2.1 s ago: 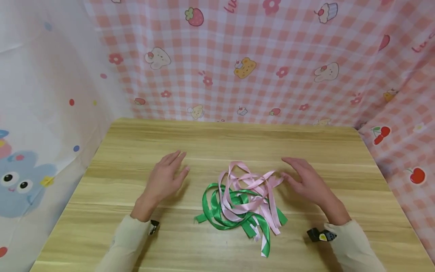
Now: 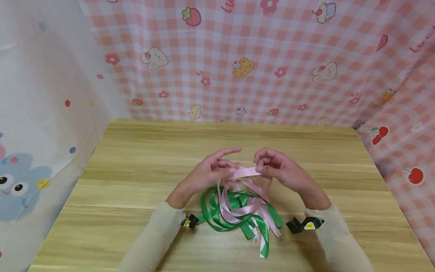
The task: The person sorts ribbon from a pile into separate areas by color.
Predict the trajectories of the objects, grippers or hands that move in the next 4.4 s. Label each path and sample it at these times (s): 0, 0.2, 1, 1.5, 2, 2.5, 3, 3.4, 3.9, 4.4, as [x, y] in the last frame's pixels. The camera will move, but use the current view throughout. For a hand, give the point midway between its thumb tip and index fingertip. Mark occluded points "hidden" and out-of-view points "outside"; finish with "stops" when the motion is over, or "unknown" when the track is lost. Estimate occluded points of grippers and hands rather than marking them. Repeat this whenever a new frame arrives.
pink satin ribbon: [245, 172] [244, 169] [237, 167] [235, 166] [232, 151] [232, 139] stops
left hand: [235, 159] [228, 158] [171, 151] [150, 153] [147, 145] [152, 135] [157, 134] [158, 135] [158, 135] [152, 133]
right hand: [254, 165] [262, 161] [305, 166] [317, 167] [313, 149] [309, 138] stops

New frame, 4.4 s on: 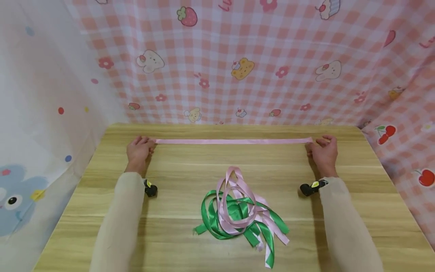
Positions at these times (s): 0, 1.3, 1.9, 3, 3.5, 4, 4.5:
pink satin ribbon: [241, 222] [238, 216] [244, 194] [233, 178] [232, 174] [234, 173] [234, 167]
left hand: [150, 137] [233, 206] [234, 192] [192, 170] [171, 170] [157, 165] [148, 161]
right hand: [310, 139] [241, 217] [259, 191] [279, 178] [291, 168] [309, 168] [317, 162]

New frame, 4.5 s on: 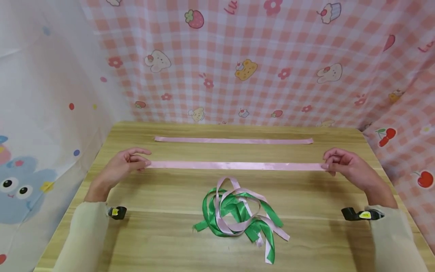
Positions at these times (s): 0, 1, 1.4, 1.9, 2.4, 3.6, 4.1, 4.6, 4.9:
pink satin ribbon: [236, 165] [232, 150] [233, 147] stops
left hand: [153, 157] [153, 145] [156, 143] [156, 140] [155, 139] [152, 141] [191, 154] [225, 185] [226, 189]
right hand: [318, 162] [309, 147] [308, 145] [308, 143] [306, 145] [307, 147] [273, 160] [233, 186] [228, 188]

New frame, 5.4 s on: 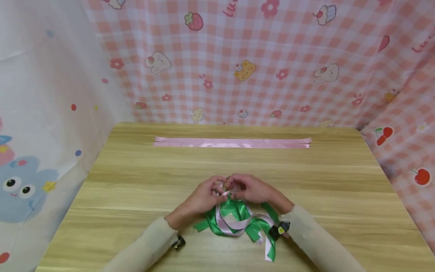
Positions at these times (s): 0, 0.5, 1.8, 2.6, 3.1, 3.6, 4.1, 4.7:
pink satin ribbon: [228, 193] [234, 188] [231, 172] [230, 170] [231, 169] [232, 165] [232, 157] [231, 151]
left hand: [226, 188] [229, 185] [187, 161] [156, 161] [149, 159] [146, 159] [148, 151] [150, 147]
right hand: [227, 189] [235, 184] [275, 166] [303, 167] [311, 165] [316, 161] [311, 155] [307, 149]

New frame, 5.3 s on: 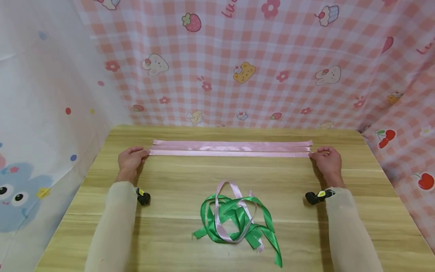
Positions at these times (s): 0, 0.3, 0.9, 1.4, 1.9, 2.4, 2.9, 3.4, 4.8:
pink satin ribbon: [225, 181] [225, 181] [225, 181] [225, 181] [225, 181] [225, 181] [225, 182] [233, 187] [229, 181]
left hand: [150, 149] [149, 149] [149, 149] [144, 147] [183, 156] [213, 178] [219, 179] [224, 176] [176, 172]
right hand: [308, 152] [307, 151] [308, 151] [311, 151] [272, 153] [234, 173] [222, 177] [237, 178] [282, 176]

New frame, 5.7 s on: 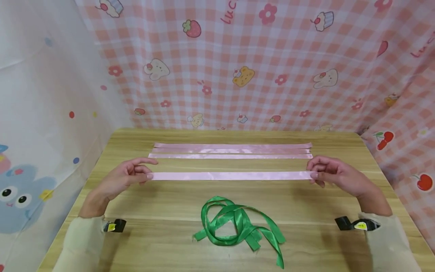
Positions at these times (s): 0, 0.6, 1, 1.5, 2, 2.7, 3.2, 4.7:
pink satin ribbon: [232, 176] [231, 172] [233, 169] [232, 165] [231, 163] stops
left hand: [156, 168] [148, 167] [147, 165] [149, 162] [150, 157] [148, 155] [149, 153] [205, 186]
right hand: [306, 171] [313, 166] [312, 162] [310, 160] [310, 158] [309, 155] [309, 155] [240, 195]

